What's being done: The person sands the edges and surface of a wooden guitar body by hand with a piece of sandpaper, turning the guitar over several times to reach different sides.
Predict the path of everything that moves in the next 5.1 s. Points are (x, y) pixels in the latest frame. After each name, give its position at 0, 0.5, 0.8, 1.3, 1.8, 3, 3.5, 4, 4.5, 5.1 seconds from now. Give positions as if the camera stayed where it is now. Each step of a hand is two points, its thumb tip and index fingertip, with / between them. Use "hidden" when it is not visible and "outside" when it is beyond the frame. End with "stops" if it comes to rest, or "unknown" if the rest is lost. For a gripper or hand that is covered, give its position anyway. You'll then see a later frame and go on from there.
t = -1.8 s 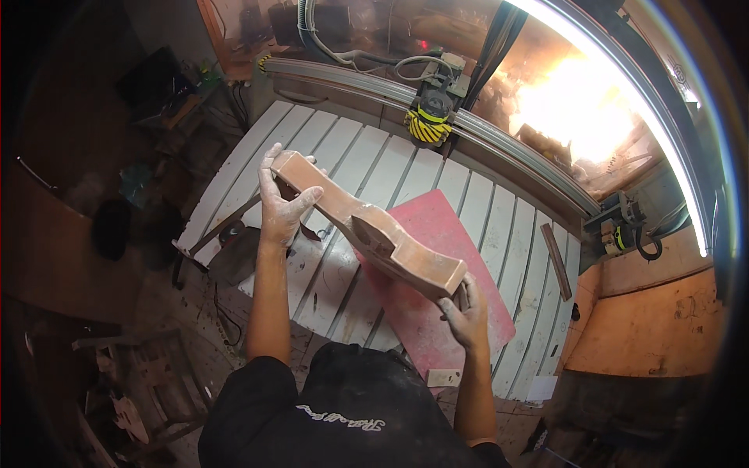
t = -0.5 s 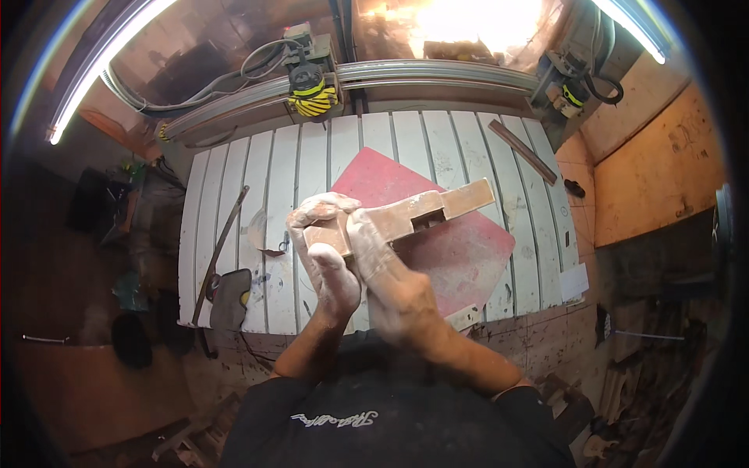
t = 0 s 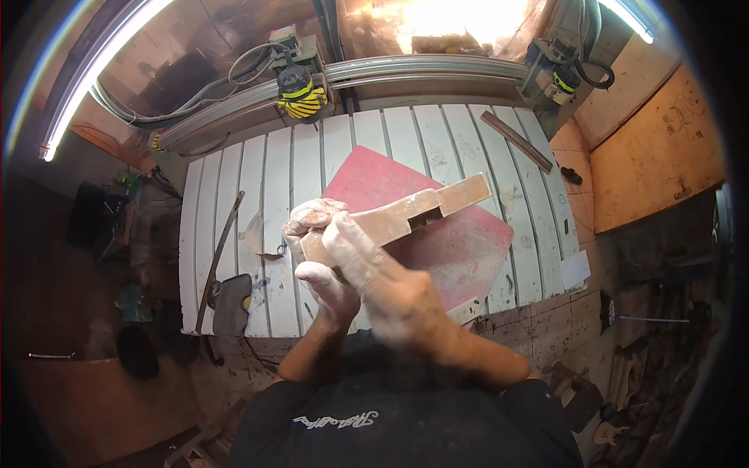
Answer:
wooden guitar body: (398, 220) (403, 219) (395, 213) (380, 210) (383, 210) (393, 220) (401, 219) (395, 217) (399, 210) (385, 201)
worn grey sandpaper piece: (337, 222) (346, 223) (378, 214) (347, 203) (411, 185) (335, 256) (390, 201) (432, 192) stops
left hand: (291, 282)/(318, 215) (319, 259)/(320, 212) (291, 256)/(319, 201) (262, 239)/(310, 181) (343, 214)/(308, 177) (314, 248)/(312, 206) (323, 240)/(327, 206) (310, 231)/(316, 201) (324, 220)/(316, 193) (324, 194)/(315, 177)
right hand: (375, 278)/(350, 226) (386, 275)/(364, 225) (394, 268)/(380, 220) (351, 263)/(345, 210) (423, 228)/(417, 190) (381, 290)/(341, 265) (407, 242)/(392, 208) (454, 223)/(441, 193) (454, 224)/(445, 183) (449, 221)/(433, 187)

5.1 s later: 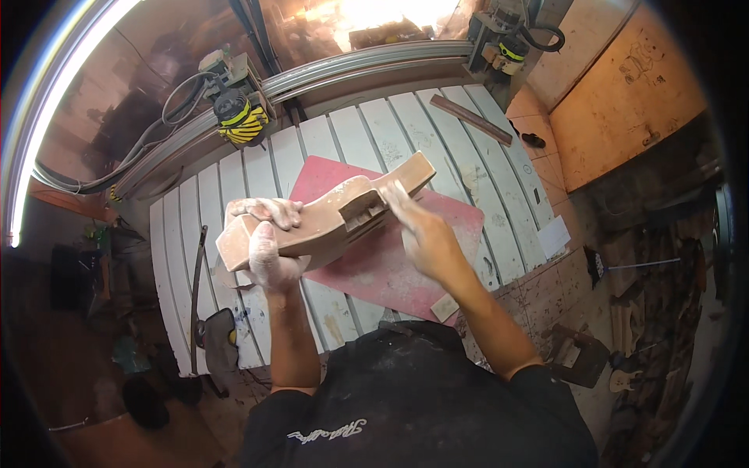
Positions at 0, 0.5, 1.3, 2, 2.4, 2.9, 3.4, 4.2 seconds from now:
wooden guitar body: (337, 222) (335, 220) (329, 218) (339, 229) (350, 235) (352, 211) (350, 210) (365, 261)
worn grey sandpaper piece: (392, 191) (393, 184) (389, 188) (403, 194) (394, 191) (469, 210) (458, 222) (435, 247)
left hand: (273, 229)/(261, 211) (273, 231)/(263, 211) (266, 226)/(258, 207) (274, 232)/(265, 214) (283, 211)/(268, 200) (340, 215)/(307, 201) (273, 173)/(250, 170) (293, 281)/(276, 260)
right hand: (413, 222)/(389, 190) (413, 216)/(391, 188) (412, 224)/(387, 193) (411, 224)/(392, 197) (419, 208)/(403, 175) (468, 227)/(468, 201) (464, 237)/(458, 214) (431, 233)/(417, 237)

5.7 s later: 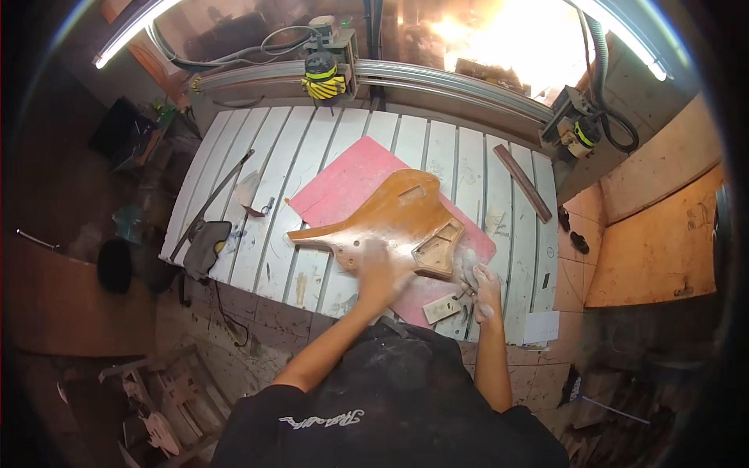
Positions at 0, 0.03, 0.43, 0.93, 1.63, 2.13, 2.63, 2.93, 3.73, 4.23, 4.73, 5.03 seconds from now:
worn grey sandpaper piece: (467, 264) (465, 264) (452, 265) (404, 273) (408, 272) (405, 276) (399, 279) (399, 279) (392, 263) (400, 262) (446, 215) (426, 238)
small cream sanding block: (441, 308) (441, 308) (441, 308) (441, 308) (413, 284) (411, 296) (407, 294) (395, 278) (393, 260) (401, 258) (447, 208) (426, 232)
left hand: (400, 268)/(372, 240) (409, 273)/(385, 243) (339, 252)/(313, 233) (394, 270)/(393, 270) (397, 271)/(389, 266) (400, 277)/(394, 266) (391, 285)/(387, 270) (382, 276)/(372, 251) (371, 219)/(356, 210) stops
right hand: (475, 267)/(470, 264) (472, 266)/(467, 263) (456, 268)/(453, 261) (434, 289)/(434, 275) (406, 284)/(406, 261) (418, 264)/(399, 273) (418, 273)/(398, 276) (404, 279)/(397, 273) (397, 247)/(402, 241) (398, 251)/(405, 243) (430, 224)/(434, 219) (425, 235)/(430, 232)

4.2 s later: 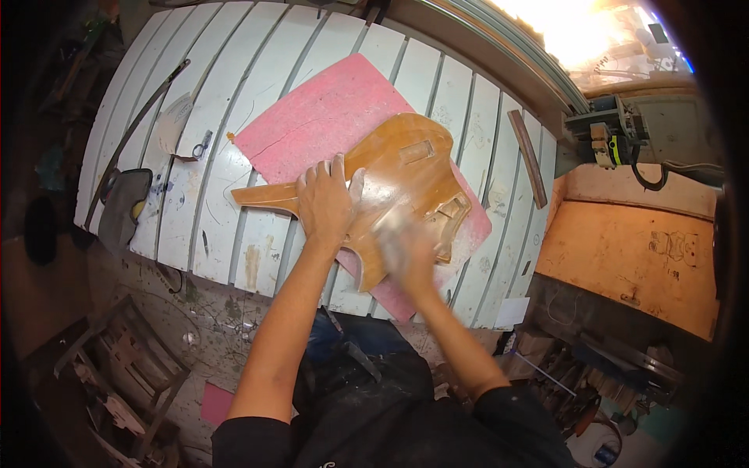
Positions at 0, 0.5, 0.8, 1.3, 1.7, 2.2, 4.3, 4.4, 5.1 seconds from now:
worn grey sandpaper piece: (392, 240) (456, 186) (424, 209) (453, 193) (443, 198) (392, 247) (461, 264) stops
small cream sanding block: (394, 236) (460, 179) (427, 203) (458, 188) (447, 193) (394, 239) (466, 262) stops
left hand: (359, 172)/(336, 155) (359, 171)/(335, 155) (358, 172)/(332, 157) (359, 171)/(333, 158) (360, 170)/(333, 158) (358, 169)/(331, 159) (418, 247)/(417, 204) (419, 245)/(418, 203) (345, 247)/(324, 217)
right hand: (391, 225)/(401, 214) (433, 193)/(438, 186) (424, 206)/(429, 202) (438, 195)/(443, 193) (426, 206)/(433, 199) (406, 230)/(412, 226) (452, 262)/(462, 260) (452, 262)/(462, 260) (454, 262)/(469, 259)

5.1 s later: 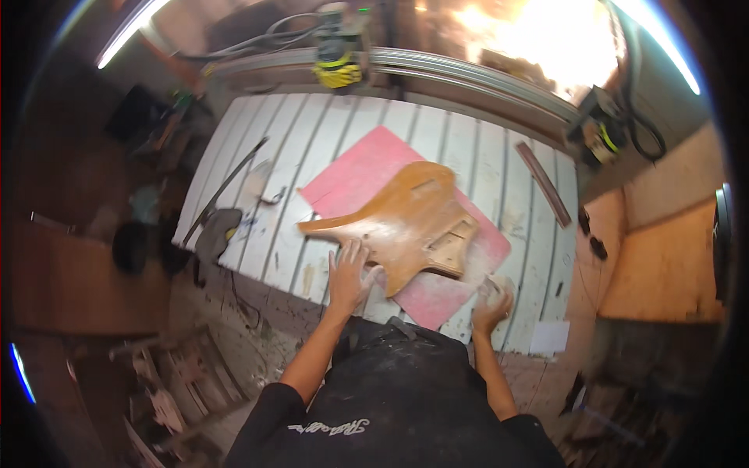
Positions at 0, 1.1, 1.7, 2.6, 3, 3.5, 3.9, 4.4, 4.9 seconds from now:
dark red sandpaper sheet: (260, 184) (347, 246) (363, 289) (396, 281) (392, 296) (402, 296) (406, 284) (310, 198) (287, 207)
dark red sandpaper strip: hidden hidden hidden hidden hidden hidden hidden (493, 245) (413, 270)
left hand: (377, 269)/(362, 246) (317, 241)/(312, 237) (334, 276)/(331, 270) (389, 283)/(383, 261) (392, 289)/(389, 283) (393, 296)/(393, 293) (401, 285)/(398, 282) (334, 188)/(318, 175) (407, 267)/(408, 264)
right hand: (482, 289)/(497, 285) (404, 260)/(410, 243) (389, 274)/(388, 269) (410, 262)/(399, 264) (405, 280)/(402, 278) (401, 288)/(406, 290) (403, 265)/(405, 273) (504, 225)/(501, 225) (491, 287)/(503, 283)

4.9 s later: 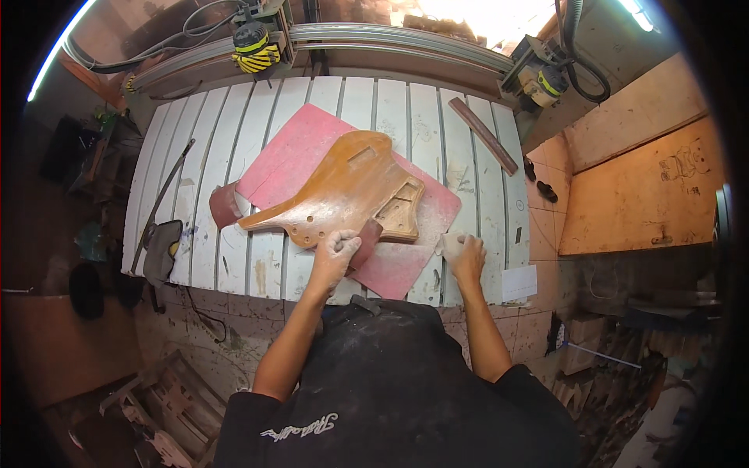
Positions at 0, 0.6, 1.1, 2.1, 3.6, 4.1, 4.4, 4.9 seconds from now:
small cream sanding block: (452, 246) (397, 260) (384, 267) (361, 208) (337, 228) (404, 169) (391, 182) (365, 218)
dark red sandpaper strip: (366, 242) (386, 237) (375, 242) (364, 221) (350, 244) (412, 180) (400, 197) (372, 234)
left hand: (360, 240)/(360, 237) (378, 242)/(377, 235) (366, 245)/(362, 233) (330, 192)/(306, 187) (312, 189)/(305, 188) (315, 188)/(307, 186) (330, 192)/(306, 186) (335, 195)/(304, 186)
right hand: (449, 245)/(461, 238) (416, 222)/(382, 228) (390, 231)/(371, 241) (364, 206)/(363, 198) (363, 204)/(369, 197) (397, 192)/(400, 183) (386, 210)/(388, 203) (379, 220)/(380, 210)

